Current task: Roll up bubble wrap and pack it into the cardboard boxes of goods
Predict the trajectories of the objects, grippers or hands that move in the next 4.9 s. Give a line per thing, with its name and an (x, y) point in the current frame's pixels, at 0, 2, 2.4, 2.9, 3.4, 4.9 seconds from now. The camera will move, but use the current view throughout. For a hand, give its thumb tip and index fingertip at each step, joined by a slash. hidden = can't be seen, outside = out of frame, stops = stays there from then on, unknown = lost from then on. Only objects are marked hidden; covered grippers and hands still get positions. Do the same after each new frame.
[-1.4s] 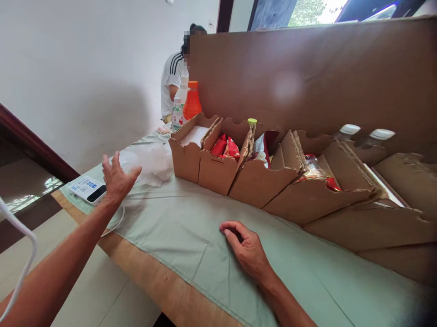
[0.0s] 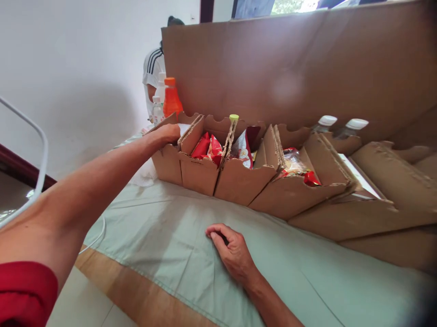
cardboard box of red snack packets: outside outside outside outside (396, 287) outside

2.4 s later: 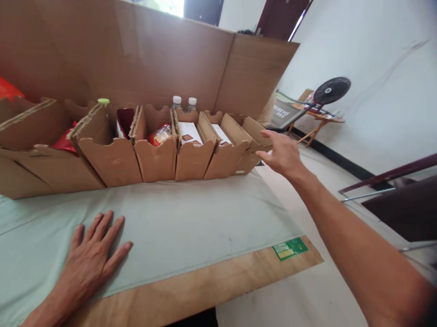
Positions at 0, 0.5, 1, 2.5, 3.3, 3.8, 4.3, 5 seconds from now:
bubble wrap strip: hidden hidden hidden outside outside outside (89, 280) (140, 258)
cardboard box of red snack packets: (258, 141) (260, 174) (217, 186) (248, 166) stops
left hand: (124, 243)/(121, 220) (124, 241)/(120, 220) (125, 244)/(121, 222) (89, 274)/(96, 247) (107, 262)/(106, 241) (58, 276)/(55, 239) (99, 261)/(105, 259) (105, 264)/(108, 256)
right hand: (257, 151)/(255, 138) (264, 176)/(262, 176) (225, 139)/(219, 144) (71, 295)/(51, 302) outside outside (166, 234)/(164, 227) (208, 243)/(209, 229)

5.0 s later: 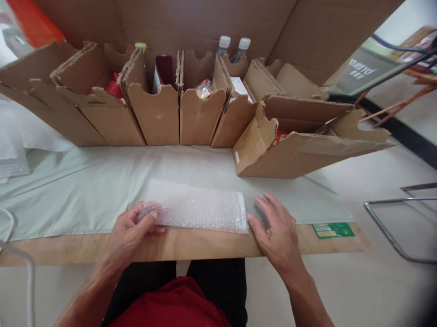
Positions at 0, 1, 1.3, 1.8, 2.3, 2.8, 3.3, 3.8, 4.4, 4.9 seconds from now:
bubble wrap strip: (196, 208) (187, 193) (189, 193) (189, 197) (188, 210) (177, 200) (177, 208) (165, 202) (163, 210) (169, 217)
left hand: (160, 209)/(158, 204) (172, 204)/(175, 190) (166, 204)/(170, 191) (153, 195)/(149, 194) (170, 236)/(151, 203) (165, 234)/(181, 216) (167, 233)/(177, 221) (162, 217)/(162, 200) (162, 226)/(169, 214) (166, 226)/(171, 214)
right hand: (248, 210)/(250, 198) (193, 204)/(189, 187) (254, 206)/(250, 197) (225, 189)/(223, 187) (209, 163)/(197, 149) (204, 223)/(192, 204) (205, 221)/(195, 215) (198, 216)/(197, 196) (191, 220)/(183, 216) (189, 224)/(180, 216)

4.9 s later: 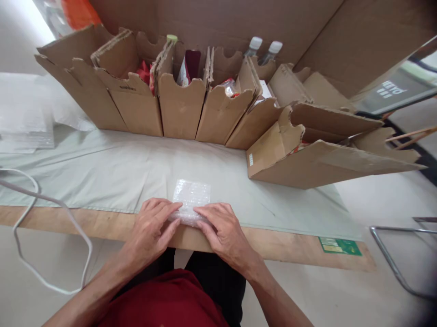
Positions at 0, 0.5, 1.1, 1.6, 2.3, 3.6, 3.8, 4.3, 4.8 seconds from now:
bubble wrap strip: (190, 204) (190, 205) (234, 240) outside hidden hidden hidden hidden (367, 241)
cardboard box of red snack packets: (324, 148) (324, 148) (324, 148) (339, 159) (340, 157) (366, 143) (285, 157) (328, 174) (349, 185)
left hand: (178, 215)/(183, 204) (176, 216)/(174, 201) (232, 244)/(233, 218) (300, 170)/(317, 171) (300, 171)/(322, 171) (287, 152)/(264, 111) (222, 157)/(214, 130) (289, 221)/(261, 164) (272, 249)/(289, 223)
right hand: (200, 216)/(192, 208) (196, 212)/(192, 204) (254, 240)/(250, 234) outside (299, 158)/(292, 163) (400, 181)/(390, 169) (341, 179)/(331, 170) outside/(430, 162) unknown

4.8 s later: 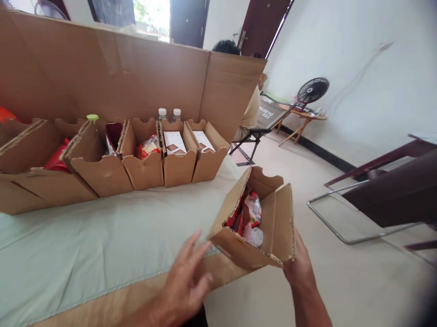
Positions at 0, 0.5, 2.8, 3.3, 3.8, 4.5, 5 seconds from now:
cardboard box of red snack packets: (239, 197) (256, 195) (230, 142) stops
cardboard box holding a white carton: (208, 152) (208, 152) (202, 206) (201, 179) (203, 172) stops
left hand: (204, 274)/(210, 243) (191, 247)/(194, 226) (182, 266)/(159, 227) unknown

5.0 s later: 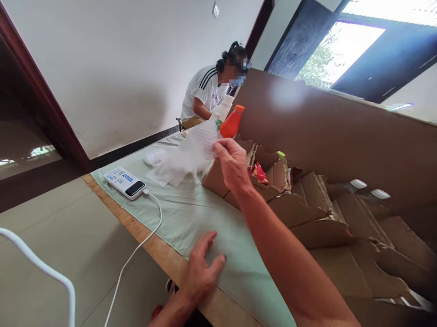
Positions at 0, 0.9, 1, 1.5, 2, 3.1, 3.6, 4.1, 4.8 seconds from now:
bubble wrap strip: (199, 145) outside outside (290, 325) (288, 325) outside (281, 299) (283, 303) (275, 306)
left hand: (219, 255)/(216, 233) (257, 283)/(235, 242) (258, 283)/(246, 247) (255, 309)/(259, 284) (236, 276)/(222, 263) outside (257, 314)/(257, 285) outside/(271, 324) (264, 321)/(264, 305)
right hand: (213, 144)/(210, 148) outside outside outside outside outside outside outside outside/(288, 326)

